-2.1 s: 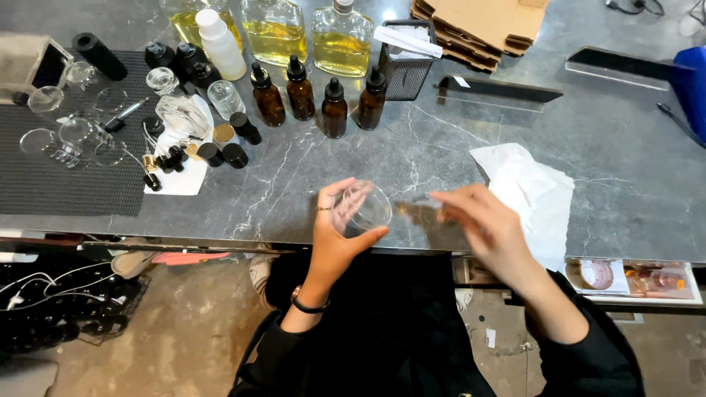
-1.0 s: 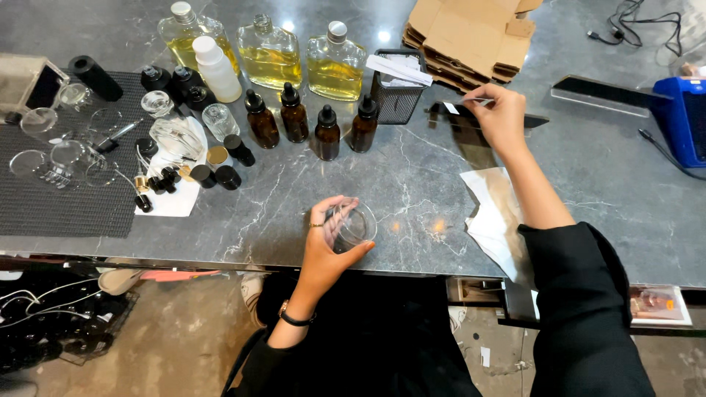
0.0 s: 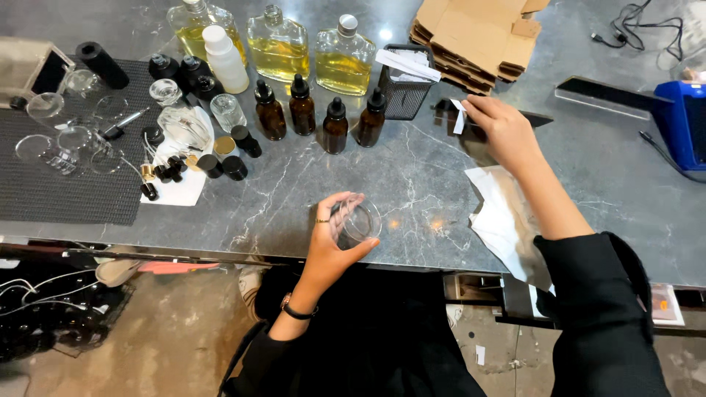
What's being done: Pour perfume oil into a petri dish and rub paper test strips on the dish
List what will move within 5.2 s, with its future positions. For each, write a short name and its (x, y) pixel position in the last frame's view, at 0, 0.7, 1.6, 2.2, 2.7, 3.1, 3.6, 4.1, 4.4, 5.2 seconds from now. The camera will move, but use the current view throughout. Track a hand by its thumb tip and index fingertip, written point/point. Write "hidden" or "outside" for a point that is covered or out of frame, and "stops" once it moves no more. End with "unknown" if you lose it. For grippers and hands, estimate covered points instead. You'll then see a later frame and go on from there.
clear glass petri dish: (357, 221) (358, 221) (359, 223) (363, 224) (376, 224) (381, 219) (381, 215) (381, 215) (381, 215) hidden
white paper test strip: hidden hidden (399, 58) (435, 41) (458, 94) (428, 213) (411, 220) (442, 219) hidden hidden
white paper tissue: (503, 218) (503, 218) (503, 218) (503, 218) (503, 218) (503, 218) (503, 218) (503, 218) (520, 215) (405, 211)
left hand: (379, 245)/(347, 196) (381, 239)/(346, 203) (378, 243)/(350, 206) (379, 243)/(355, 203) (394, 247)/(372, 201) (392, 246)/(370, 199) (356, 174)/(328, 148) (316, 126)/(287, 86) (322, 157)/(301, 122) (383, 237)/(350, 174)
right hand: (486, 116)/(467, 107) (406, 57)/(404, 55) (399, 68)/(399, 60) (416, 42)/(411, 34) (448, 98)/(442, 93) (436, 215)/(429, 212) (417, 224)/(410, 220) (446, 221)/(439, 213) (500, 215)/(515, 191) (399, 244)/(375, 235)

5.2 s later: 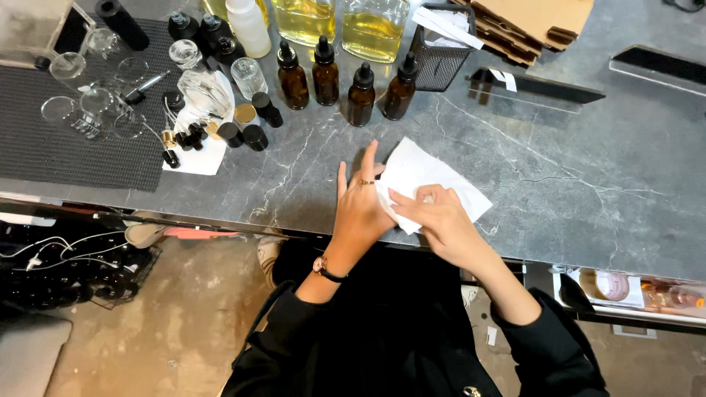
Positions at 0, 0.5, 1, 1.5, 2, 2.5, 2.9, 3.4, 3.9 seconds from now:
white paper test strip: hidden hidden hidden hidden hidden hidden (524, 193) (509, 199) (490, 207)
white paper tissue: (428, 182) (429, 174) (441, 169) (468, 184) (507, 179) (512, 178) stops
amber glass bottle: (325, 83) (325, 83) (325, 83) (325, 83) (325, 83) (325, 83) (320, 90) (385, 174) (379, 186)
black-capped glass dropper: (323, 51) (323, 51) (323, 51) (323, 51) (323, 51) (323, 51) (314, 61) (427, 167) (442, 175)
left hand: (402, 211)/(370, 142) (405, 212)/(375, 143) (408, 218)/(376, 145) (405, 210)/(374, 144) (343, 107)/(312, 78) (339, 81)/(308, 50) (334, 101)/(303, 75) (396, 184)/(390, 148) (380, 190)/(370, 167)
right hand: (417, 218)/(393, 208) (417, 207)/(385, 190) (438, 195)/(406, 178) (466, 211)/(436, 204) (502, 191)/(498, 153) (506, 192)/(499, 160) (522, 191)/(522, 157) (453, 181)/(457, 153) (450, 172)/(457, 163)

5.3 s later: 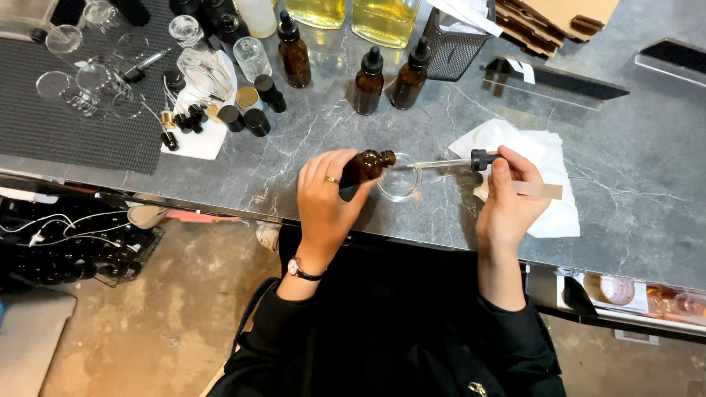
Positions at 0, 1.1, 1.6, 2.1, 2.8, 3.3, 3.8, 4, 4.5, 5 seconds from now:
clear glass petri dish: (399, 176) (399, 176) (399, 176) (399, 176) (399, 176) (399, 176) (398, 177) (406, 192) (410, 204) (413, 209)
white paper test strip: (537, 190) (544, 185) (487, 169) (457, 154) (440, 176) (439, 180) (432, 186) (441, 204) (445, 215) (450, 214)
amber glass bottle: (365, 167) (352, 167) (359, 168) (322, 100) (329, 72) stops
black-capped glass dropper: (481, 160) (479, 156) (426, 147) (318, 72) (325, 40) stops
left hand: (373, 178)/(355, 155) (370, 177)/(344, 152) (377, 175)/(355, 153) (339, 112)/(315, 88) (343, 84)/(325, 83) (407, 214)/(369, 154) (412, 212)/(387, 152) (424, 226)/(399, 157) (430, 240)/(407, 167) (427, 243)/(407, 172)
right hand: (500, 157)/(505, 150) (498, 153)/(504, 147) (447, 139)/(454, 131) (468, 169)/(454, 136) (445, 189)/(444, 169) (442, 193)/(443, 181) (442, 197)/(440, 184) (450, 212)/(447, 203) (459, 225)/(448, 220) (465, 227)/(451, 219)

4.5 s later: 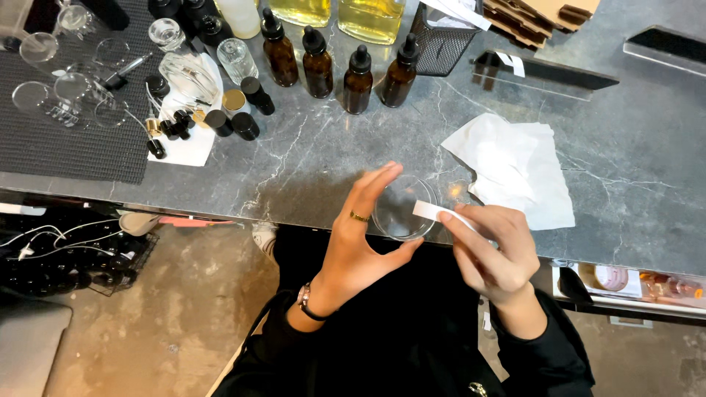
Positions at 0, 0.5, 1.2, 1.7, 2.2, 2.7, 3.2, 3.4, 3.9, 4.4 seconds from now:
clear glass petri dish: (403, 207) (405, 212) (415, 221) (410, 218) (409, 216) (410, 214) (401, 208) (397, 206) (401, 210) (403, 209)
white paper test strip: (439, 215) (444, 214) (432, 221) (426, 224) (424, 226) (442, 202) (425, 206) (422, 217) (418, 225) (421, 213)
left hand: (424, 240)/(398, 169) (422, 244)/(398, 174) (431, 257)/(403, 192) (426, 252)/(397, 189) (425, 251)/(397, 187) (425, 251)/(395, 183) (418, 243)/(388, 178) (416, 241)/(384, 179) (418, 243)/(388, 180) (421, 237)/(394, 179)
right hand: (453, 224)/(442, 220) (459, 226)/(445, 219) (451, 232)/(436, 224) (443, 233)/(429, 224) (440, 234)/(426, 225) (454, 210)/(442, 203) (440, 220)/(428, 199) (441, 226)/(423, 212) (429, 236)/(413, 225) (436, 229)/(413, 215)

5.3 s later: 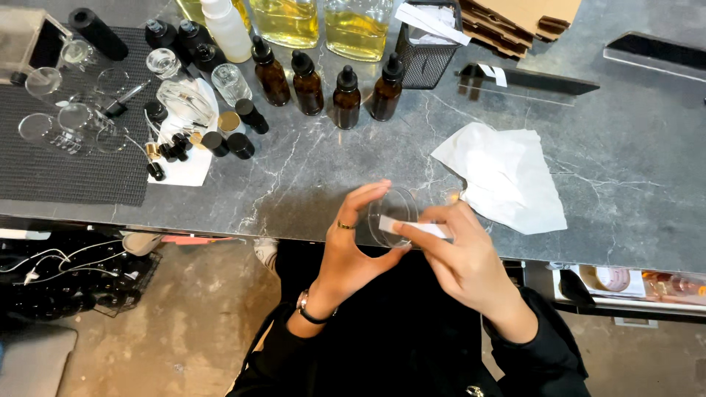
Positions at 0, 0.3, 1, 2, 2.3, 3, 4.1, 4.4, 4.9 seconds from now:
clear glass petri dish: (392, 217) (382, 214) (389, 218) (383, 219) (385, 221) (364, 191) stops
white paper test strip: (410, 228) (414, 227) (401, 226) (405, 235) (414, 211) (545, 74) (534, 59) stops
left hand: (411, 244)/(384, 189) (406, 242)/(377, 188) (412, 246)/(381, 190) (404, 250)/(373, 190) (406, 254)/(378, 192) (380, 213)/(353, 166) stops
right hand: (425, 241)/(399, 230) (429, 237)/(405, 224) (425, 244)/(402, 232) (426, 242)/(400, 230) (437, 224)/(406, 209) (545, 79)/(548, 73) (526, 65)/(518, 58) stops

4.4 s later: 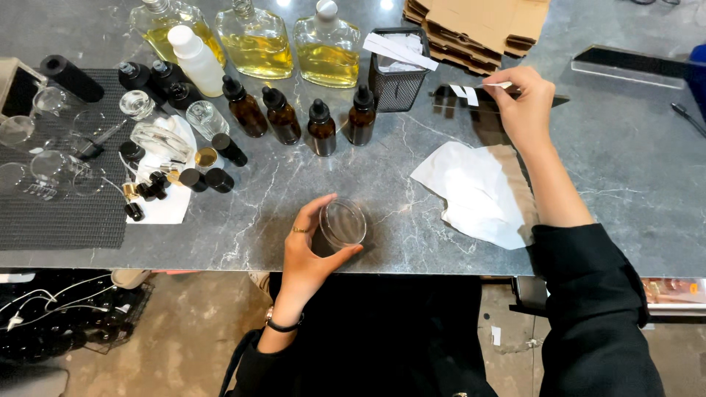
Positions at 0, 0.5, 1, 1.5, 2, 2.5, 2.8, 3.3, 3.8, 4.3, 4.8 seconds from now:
clear glass petri dish: (343, 223) (343, 222) (343, 224) (339, 226) (343, 224) hidden hidden hidden (332, 231) (320, 234) (341, 225)
white paper test strip: (495, 85) (495, 88) (478, 110) (479, 99) stops
white paper tissue: (474, 192) (474, 192) (474, 192) (474, 192) (402, 225) (328, 236) (337, 259) (332, 261) (325, 266) (385, 220) (372, 225)
left hand: (360, 246)/(333, 199) (361, 247)/(332, 199) (359, 247)/(332, 202) (355, 250)/(330, 200) (337, 243)/(334, 189) (355, 248)/(344, 211) (347, 241)/(339, 204) (340, 252)/(341, 204) (344, 263)/(327, 205) (323, 265)/(310, 198) (361, 248)/(332, 197)
right hand: (488, 84)/(486, 82) (490, 88)/(486, 85) (482, 93)/(479, 94) (502, 149)/(514, 109) (420, 229)/(407, 212) (343, 264)/(339, 216) (363, 277)/(341, 253) (359, 278)/(339, 249) (367, 279)/(334, 262) (410, 225)/(403, 215) (443, 139)/(427, 121)

